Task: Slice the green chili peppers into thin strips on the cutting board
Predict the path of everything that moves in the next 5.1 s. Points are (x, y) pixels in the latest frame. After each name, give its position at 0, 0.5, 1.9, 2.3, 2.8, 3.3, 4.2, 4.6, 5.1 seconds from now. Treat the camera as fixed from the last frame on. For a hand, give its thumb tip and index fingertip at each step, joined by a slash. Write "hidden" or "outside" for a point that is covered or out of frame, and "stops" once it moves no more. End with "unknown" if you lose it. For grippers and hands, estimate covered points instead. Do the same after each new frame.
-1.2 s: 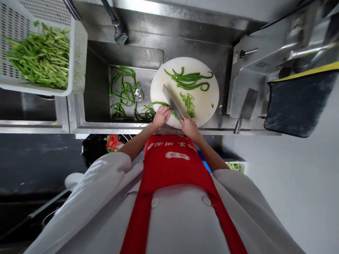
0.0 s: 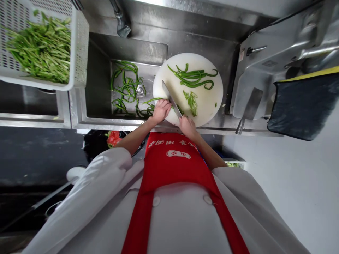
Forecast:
steel cleaver: (172, 99) (181, 103) (175, 102) (175, 106) (172, 101) (172, 104) (171, 107) (175, 106) (172, 105)
long green chili pepper: (160, 99) (166, 105) (165, 104) (164, 105) (163, 104) (167, 108) (164, 108) (164, 106) hidden
left hand: (171, 108)/(172, 107) (178, 112)/(180, 111) (173, 109)/(175, 109) (171, 109)/(173, 108) (167, 107)/(169, 106) (170, 110)/(172, 109) (167, 110)/(170, 109) stops
right hand: (181, 119)/(182, 120) (189, 122)/(191, 123) (186, 120)/(188, 121) (186, 122)/(188, 123) (182, 118)/(185, 119) (183, 122)/(185, 123) (183, 121)/(185, 122) (185, 120)/(187, 121) (181, 119)/(183, 121)

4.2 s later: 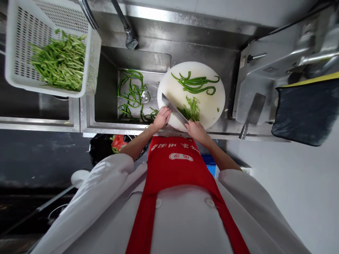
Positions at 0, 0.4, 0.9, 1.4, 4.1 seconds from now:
steel cleaver: (175, 111) (179, 109) (176, 108) (215, 123) (245, 154)
pile of green chili strips: (192, 109) (192, 109) (192, 109) (198, 113) hidden
left hand: (171, 113)/(174, 112) (170, 111)/(172, 111) (170, 112)/(172, 111) (201, 110)/(201, 101) unknown
right hand: (186, 124)/(188, 125) (189, 123)/(191, 124) (185, 122)/(187, 125) (216, 137)/(218, 143) (234, 166)/(227, 167)

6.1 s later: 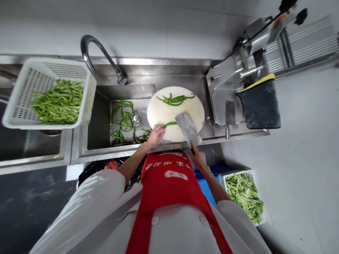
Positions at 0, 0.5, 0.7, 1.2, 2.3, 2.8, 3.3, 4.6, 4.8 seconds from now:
steel cleaver: (189, 130) (169, 132) (171, 128) (178, 130) (201, 134) (195, 130) (175, 125) (188, 131) (183, 124)
green chili pepper with curled tip: (172, 123) (173, 122) (173, 122) (173, 122) (172, 119) (168, 120) (162, 122) (170, 119) (170, 119)
left hand: (164, 131)/(166, 131) (136, 142)/(137, 141) (135, 143)/(136, 142) (149, 136)/(149, 133) (165, 119)/(163, 117) (160, 120)/(160, 117) (95, 177)/(96, 175) (178, 125)/(178, 125) (177, 125)/(178, 125)
right hand: (190, 151)/(193, 141) (176, 150)/(176, 140) (176, 149)/(177, 139) (182, 148)/(184, 139) (211, 147)/(211, 152) (203, 147)/(203, 140) (183, 145)/(183, 136) (198, 141)/(199, 144) (193, 137)/(194, 139)

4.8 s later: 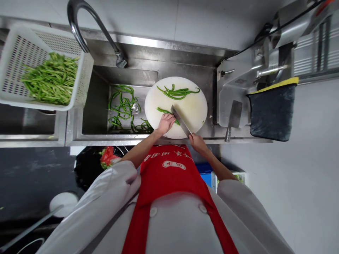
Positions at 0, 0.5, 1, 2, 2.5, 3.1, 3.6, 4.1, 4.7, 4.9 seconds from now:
steel cleaver: (181, 121) (179, 119) (177, 117) (173, 116) (171, 114) (170, 116) (170, 117) (166, 110) (163, 110) (162, 109)
green chili pepper with curled tip: (168, 113) (167, 113) (167, 111) (162, 109) (161, 110) (163, 115) (163, 117) (163, 114) (160, 113) (159, 112)
left hand: (175, 121)/(176, 120) (174, 120)/(176, 120) (173, 119)/(175, 119) (168, 114)/(170, 114) (165, 111)/(166, 111) (165, 117)/(168, 117) (165, 117)/(167, 117) (164, 117)/(166, 116) (160, 116)/(163, 115) (158, 114)/(161, 114)
right hand: (190, 137)/(191, 138) (186, 135)/(187, 137) (184, 131)/(184, 133) (180, 131)/(181, 134) (178, 128)/(179, 131) (180, 132)/(182, 134) (178, 130)/(180, 132) (175, 126)/(177, 129) (173, 125)/(174, 127) (172, 125)/(174, 126)

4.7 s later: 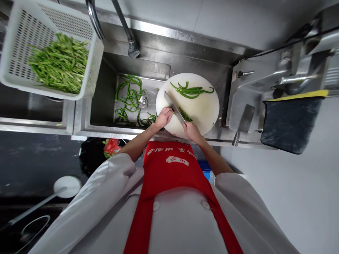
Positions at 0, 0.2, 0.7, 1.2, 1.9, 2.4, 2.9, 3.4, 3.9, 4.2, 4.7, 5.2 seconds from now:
steel cleaver: (175, 108) (174, 108) (173, 108) (176, 110) (201, 126) (107, 103) (187, 122) (196, 134) (187, 125) (178, 126) (193, 122) (202, 119)
curved green chili pepper: hidden hidden hidden hidden hidden (180, 94) (180, 94) (189, 105) (185, 121) (185, 121) (176, 122) (177, 119)
small pile of green chili strips: (185, 115) (185, 115) (185, 115) (185, 115) (185, 115) (76, 80) hidden hidden hidden hidden hidden hidden
left hand: (172, 114)/(174, 113) (170, 112)/(172, 112) (170, 112)/(173, 111) (170, 112)/(173, 112) (187, 115)/(185, 107) (82, 76)/(75, 69) unknown
right hand: (184, 125)/(185, 127) (184, 124)/(185, 126) (183, 124)/(184, 126) (184, 124)/(186, 127) (201, 141)/(201, 146) (125, 125)/(132, 130) (187, 141)/(187, 144) (196, 155)/(202, 144) (188, 145)/(191, 136) (183, 145)/(184, 136) (193, 141)/(197, 133) (204, 138)/(202, 138)

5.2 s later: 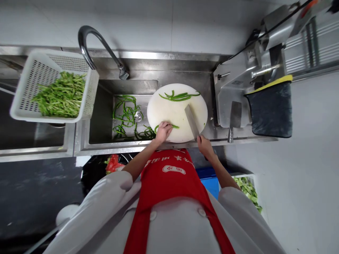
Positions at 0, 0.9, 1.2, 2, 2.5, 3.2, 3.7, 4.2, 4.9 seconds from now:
steel cleaver: (192, 122) (176, 125) (174, 123) (172, 121) (164, 116) (166, 120) (158, 114) (164, 118) (160, 115)
curved green chili pepper: (167, 125) (164, 122) (163, 123) (165, 123) (163, 124) (162, 124) (161, 123) (162, 123) (159, 128)
left hand: (172, 129)/(174, 128) (174, 129)/(176, 128) (173, 129)/(176, 128) (168, 126)/(170, 125) (169, 126)/(171, 125) (166, 125)/(168, 124) (165, 125)/(167, 124) (163, 124)/(166, 123) (162, 128)/(165, 127)
right hand: (197, 139)/(196, 140) (186, 137)/(188, 137) (184, 135)/(186, 136) (182, 133)/(184, 134) (178, 129)/(180, 130) (179, 130)/(181, 130) (173, 126)/(175, 124) (177, 128)/(178, 127) (173, 126)/(174, 125)

